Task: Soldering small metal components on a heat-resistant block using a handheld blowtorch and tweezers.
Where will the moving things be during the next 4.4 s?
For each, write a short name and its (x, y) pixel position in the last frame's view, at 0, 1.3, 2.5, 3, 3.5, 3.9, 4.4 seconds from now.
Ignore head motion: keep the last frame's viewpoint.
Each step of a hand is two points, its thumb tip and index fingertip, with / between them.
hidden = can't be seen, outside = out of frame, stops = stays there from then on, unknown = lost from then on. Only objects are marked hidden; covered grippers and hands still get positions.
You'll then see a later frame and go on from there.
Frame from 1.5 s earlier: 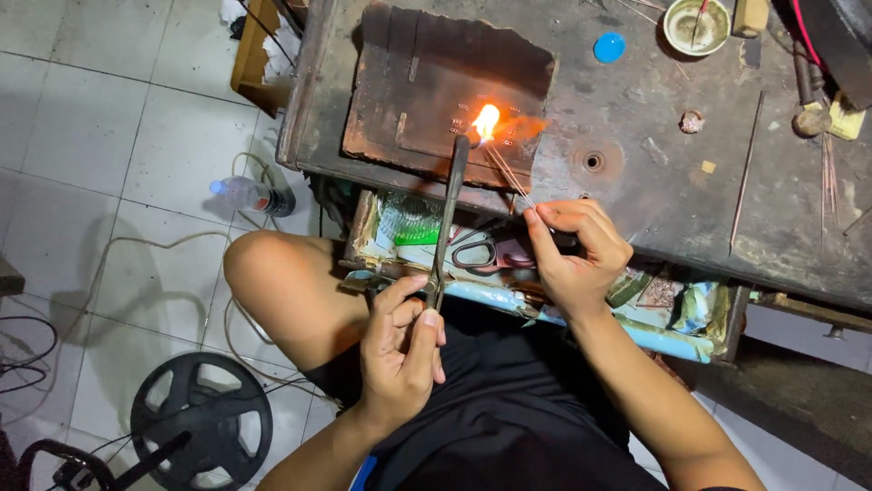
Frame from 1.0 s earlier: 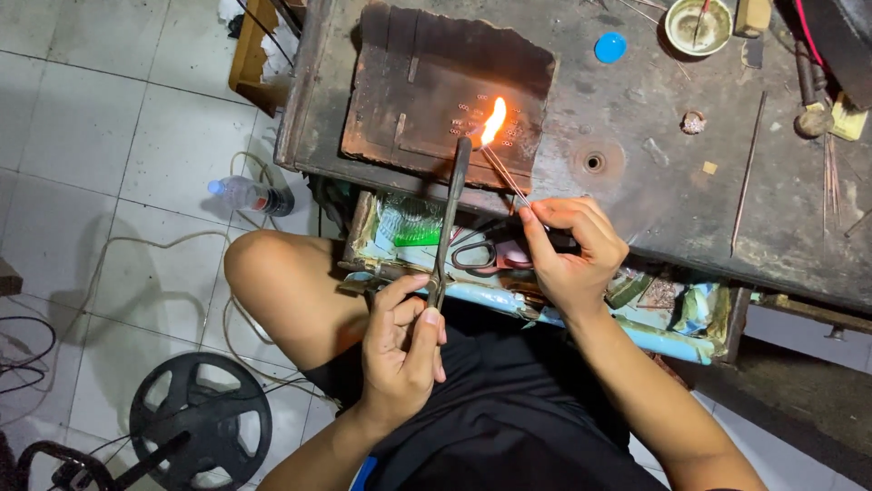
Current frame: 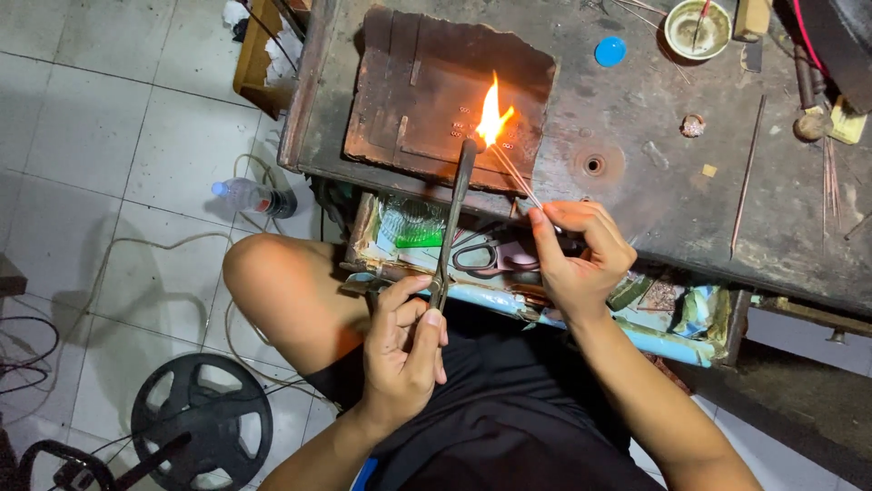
right hand: (536, 207)/(547, 222) (542, 203)/(550, 213) (542, 196)/(550, 203) stops

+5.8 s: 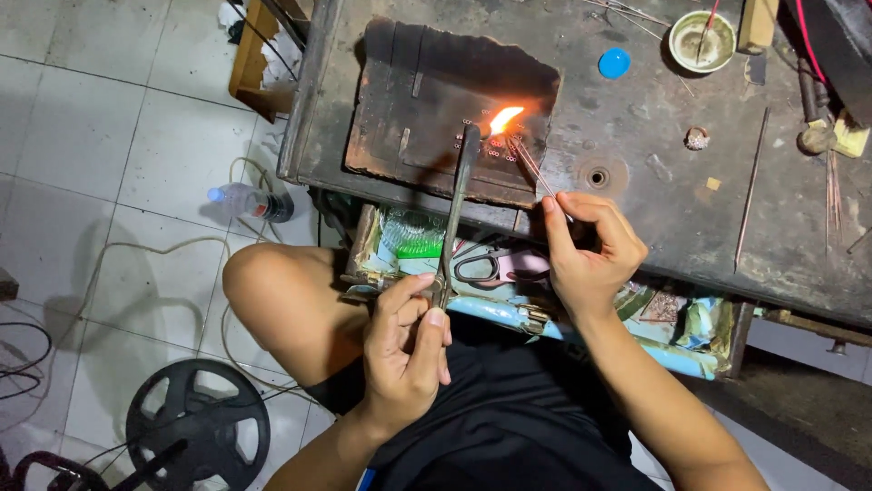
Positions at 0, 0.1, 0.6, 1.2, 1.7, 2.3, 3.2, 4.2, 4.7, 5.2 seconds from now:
left hand: (433, 316)/(432, 279) (434, 314)/(432, 278) (433, 311)/(433, 278) (436, 310)/(435, 280) (435, 310)/(436, 275) (435, 310)/(435, 277) (434, 300)/(433, 262) (435, 304)/(438, 268) stops

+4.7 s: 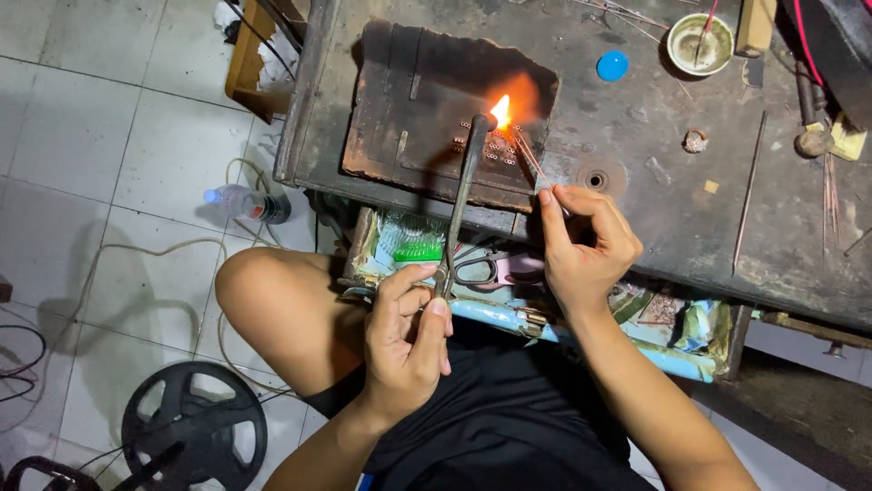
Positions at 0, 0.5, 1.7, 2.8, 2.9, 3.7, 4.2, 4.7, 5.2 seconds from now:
long-necked metal blowtorch: (458, 211) (458, 211) (454, 210) (442, 212) (440, 211) (446, 208) (447, 207) (446, 210) (448, 214)
metal tweezers: (534, 162) (533, 163) (531, 161) (526, 173) (525, 168) (517, 169) (517, 171) (534, 168) (532, 171)
left hand: (436, 304)/(436, 271) (437, 303)/(437, 270) (434, 304)/(431, 270) (420, 305)/(416, 269) (419, 306)/(414, 272) (425, 294)/(423, 261) (425, 294)/(423, 260) (424, 301)/(423, 265) (424, 306)/(421, 274)
right hand: (548, 190)/(555, 200) (549, 191)/(556, 199) (548, 190)/(555, 200) (535, 194)/(543, 198) (539, 193)/(547, 199) (524, 191)/(528, 204) (524, 190)/(530, 204) (542, 192)/(549, 202) (540, 192)/(546, 199)

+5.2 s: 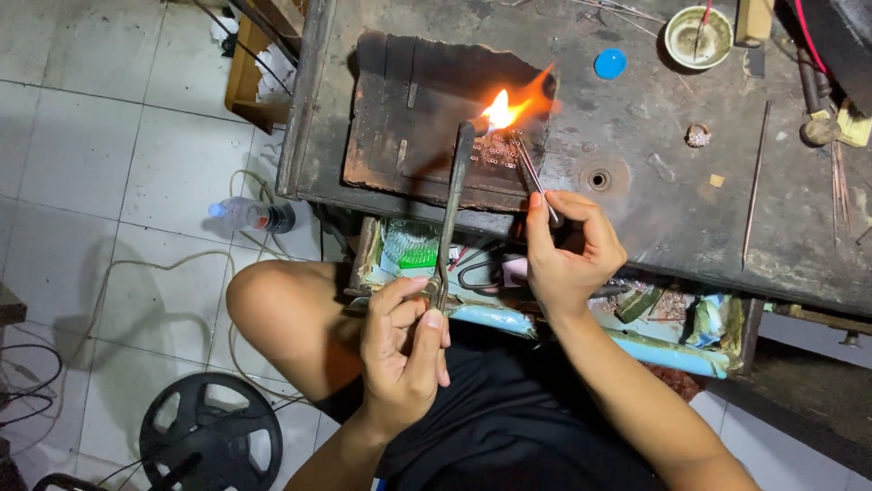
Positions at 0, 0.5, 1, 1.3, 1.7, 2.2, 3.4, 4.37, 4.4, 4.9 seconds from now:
long-necked metal blowtorch: (450, 222) (451, 218) (451, 221) (454, 223) (474, 255) (468, 266) stops
metal tweezers: (533, 173) (531, 173) (532, 173) (535, 173) (588, 187) (566, 206) (562, 209) stops
left hand: (431, 315)/(426, 284) (433, 308)/(430, 272) (435, 312)/(432, 276) (437, 316)/(433, 282) (460, 355)/(451, 322) (456, 363)/(446, 328) (463, 373)/(453, 337) stops
right hand: (542, 195)/(548, 201) (542, 194)/(547, 203) (542, 196)/(548, 202) (545, 197)/(553, 201) (603, 216)/(614, 220) (581, 226)/(591, 234) (576, 229)/(584, 239) stops

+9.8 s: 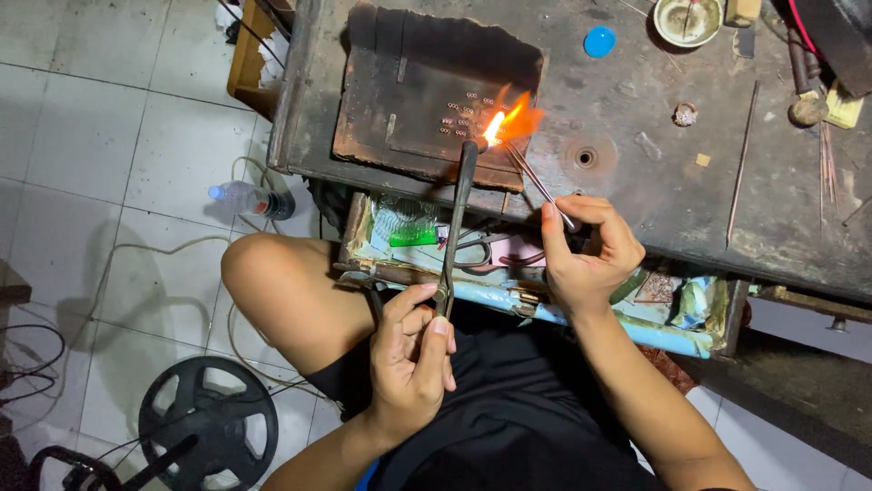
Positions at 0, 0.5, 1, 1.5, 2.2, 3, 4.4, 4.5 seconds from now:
long-necked metal blowtorch: (454, 233) (453, 233) (453, 232) (446, 227) (424, 220) (435, 226) (443, 238) (443, 237)
left hand: (438, 324)/(434, 289) (436, 323)/(431, 290) (437, 319)/(435, 284) (430, 315)/(424, 283) (419, 312)/(409, 283) (425, 317)/(415, 286) (424, 330)/(420, 295) (424, 328)/(420, 293)

